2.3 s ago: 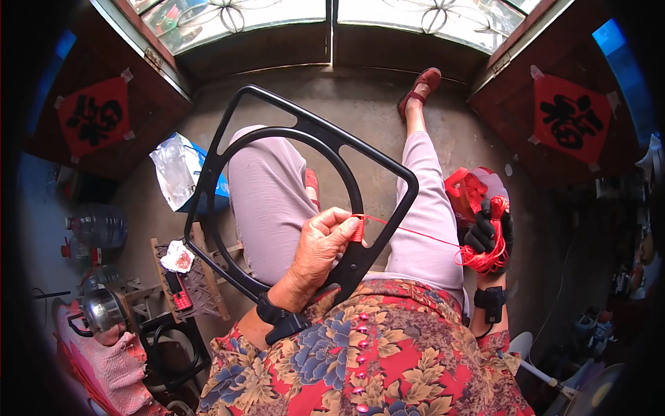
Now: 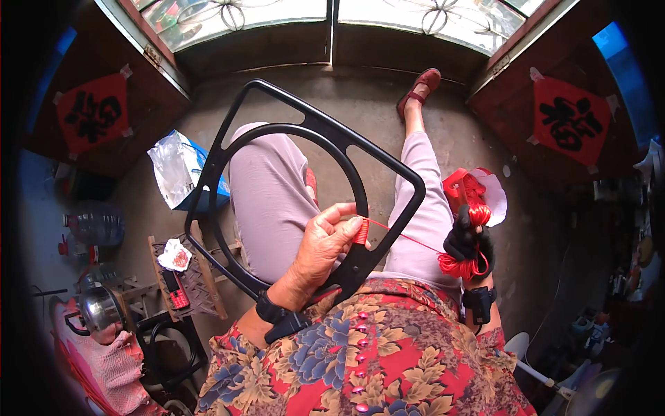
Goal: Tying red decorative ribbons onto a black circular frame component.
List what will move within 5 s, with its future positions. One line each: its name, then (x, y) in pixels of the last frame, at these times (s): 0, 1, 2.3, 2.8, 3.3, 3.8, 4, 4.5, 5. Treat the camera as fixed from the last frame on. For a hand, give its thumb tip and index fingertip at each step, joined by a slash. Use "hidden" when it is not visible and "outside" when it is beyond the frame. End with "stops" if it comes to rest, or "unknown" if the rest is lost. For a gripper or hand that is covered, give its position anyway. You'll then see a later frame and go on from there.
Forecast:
bundle of red ribbon: (468, 248) (357, 238) (483, 214) (329, 193) (379, 222) (481, 232) (504, 246) (390, 180) (387, 231)
left hand: (358, 218)/(364, 217) (359, 228)/(366, 224) (353, 218)/(358, 221) (360, 227)/(366, 226) (357, 230)/(364, 229) (353, 225)/(360, 229) (352, 222)/(359, 224) (367, 230)/(372, 233) (364, 227)/(370, 226)
right hand: (484, 225)/(469, 222) (377, 194)/(359, 182) (495, 194)/(485, 190) (369, 192)/(367, 163) (385, 204)/(358, 184) (495, 221)/(485, 210) (513, 232)/(504, 220) (402, 180)/(408, 161) (384, 198)/(348, 182)

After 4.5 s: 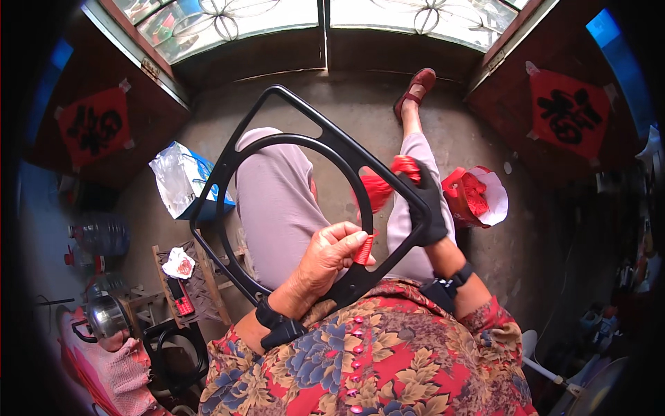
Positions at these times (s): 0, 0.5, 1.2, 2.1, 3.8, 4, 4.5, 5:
bundle of red ribbon: (384, 183) (380, 234) (493, 240) (358, 231) (355, 232) (363, 231) (448, 219) (449, 221)
left hand: (360, 234)/(366, 237) (358, 232)/(365, 230) (347, 227)/(356, 227) (351, 233)/(358, 222) (356, 234)/(364, 228) (350, 227)/(362, 221) (353, 226)/(360, 233) (355, 224)/(361, 226)
right hand: (397, 183)/(402, 163) (374, 203)/(341, 188) (513, 217)/(496, 212) (358, 207)/(332, 185) (354, 186)/(329, 184) (376, 199)/(329, 186) (468, 194)/(449, 190) (457, 196)/(449, 188)

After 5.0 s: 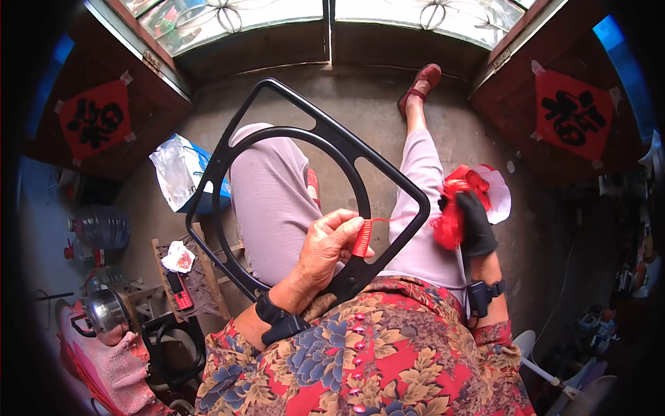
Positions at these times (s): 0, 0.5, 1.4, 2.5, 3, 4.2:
bundle of red ribbon: (451, 218) (347, 239) (403, 219) (400, 247) (398, 251) (459, 238)
left hand: (357, 219)/(363, 222) (343, 230)/(359, 222) (359, 219)/(367, 220) (359, 221)/(364, 226) (357, 229)/(362, 235) (373, 225)/(379, 235)
right hand: (459, 194)/(451, 185) (358, 200)/(344, 176) (426, 196)/(407, 190) (381, 262)/(378, 222) (379, 272)/(374, 236) (451, 239)/(457, 231)

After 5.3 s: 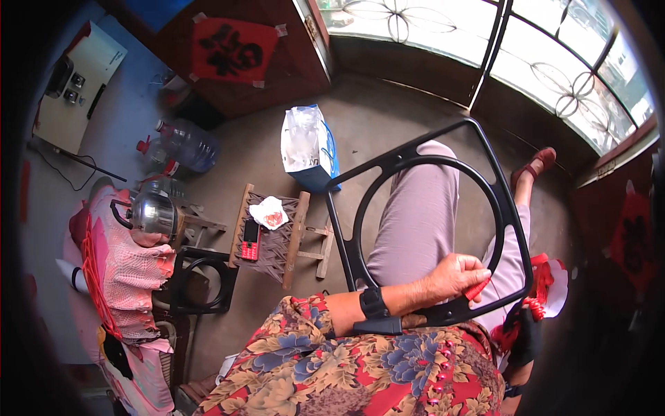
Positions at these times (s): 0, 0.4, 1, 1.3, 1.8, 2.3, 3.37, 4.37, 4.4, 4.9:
black plastic frame with circular opening: (428, 231) (435, 219) stops
bundle of red ribbon: (533, 309) (516, 307) (515, 327) (512, 329) (513, 326) (513, 324) (513, 321) (511, 318) (512, 318) (515, 311)
blue and white paper bag: (314, 158) (314, 158) (315, 150) (321, 156) (346, 163) stops
clear plastic bag with black lettering: (303, 135) (303, 135) (303, 135) (303, 135) (343, 151) (324, 150) (295, 153) (340, 147) (340, 149) (310, 143)
left hand: (489, 272)/(485, 282) (464, 242)/(471, 242) (319, 171)/(316, 162) (332, 179)/(333, 178) (339, 155)/(324, 144) (306, 143)/(303, 140) (242, 148)/(250, 140) (337, 168)/(304, 138) (339, 169)/(305, 141) (305, 158)/(303, 154)
right hand: (521, 311)/(515, 309) (498, 309)/(503, 318) (496, 328)/(505, 330) (494, 329)/(502, 330) (499, 323)/(499, 332) (499, 320)/(498, 331) (495, 322)/(500, 324) (494, 318)/(498, 321) (494, 318)/(498, 321) (499, 312)/(500, 320)

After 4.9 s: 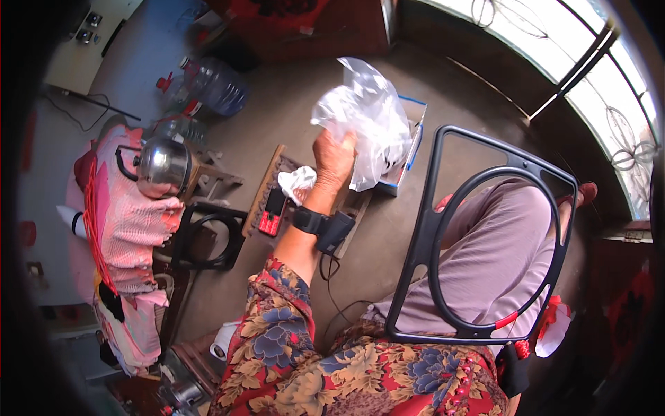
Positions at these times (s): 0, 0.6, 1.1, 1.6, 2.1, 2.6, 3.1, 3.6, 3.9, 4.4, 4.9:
blue and white paper bag: (398, 148) (398, 148) (398, 148) (398, 148) (398, 148) (398, 148) (398, 148) (398, 148) (398, 148) (388, 144) (389, 158)
clear plastic bag with black lettering: (366, 120) (203, 166) (226, 198) (219, 195) (217, 189) (221, 201) (227, 196) (236, 189) stops
left hand: (353, 132)/(351, 127) (202, 180)/(195, 172) (211, 217)/(205, 211) (203, 219)/(198, 213) (205, 210)/(199, 204) (214, 217)/(206, 213) (222, 214)/(215, 210) (275, 158)/(275, 149) (385, 156)/(389, 148) (379, 148)/(377, 147) (380, 186)/(379, 184)

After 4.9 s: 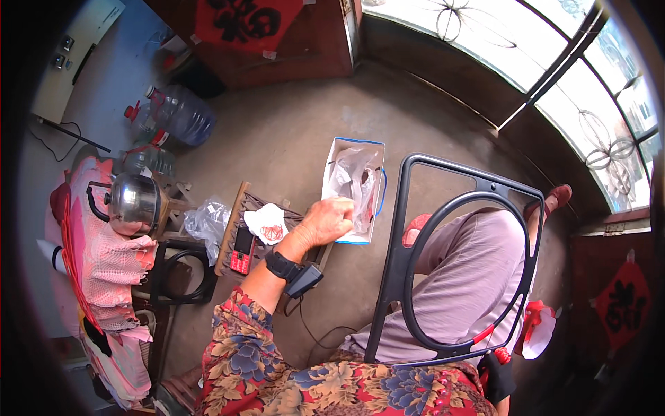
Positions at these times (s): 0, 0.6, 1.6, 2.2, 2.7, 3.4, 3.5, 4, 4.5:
blue and white paper bag: (354, 190) (347, 171) stops
thin translucent white plastic bag: (354, 185) (349, 195) (346, 168) (348, 163) (349, 170) (335, 171) (328, 171) (342, 167) (337, 169)
left hand: (347, 219)/(346, 216) (347, 200)/(347, 205) (343, 207)/(341, 209) (355, 179)/(346, 186) (333, 165)/(334, 168) (302, 159)/(292, 149) (302, 171)/(293, 168) (313, 164)/(303, 164) (327, 160)/(309, 166)

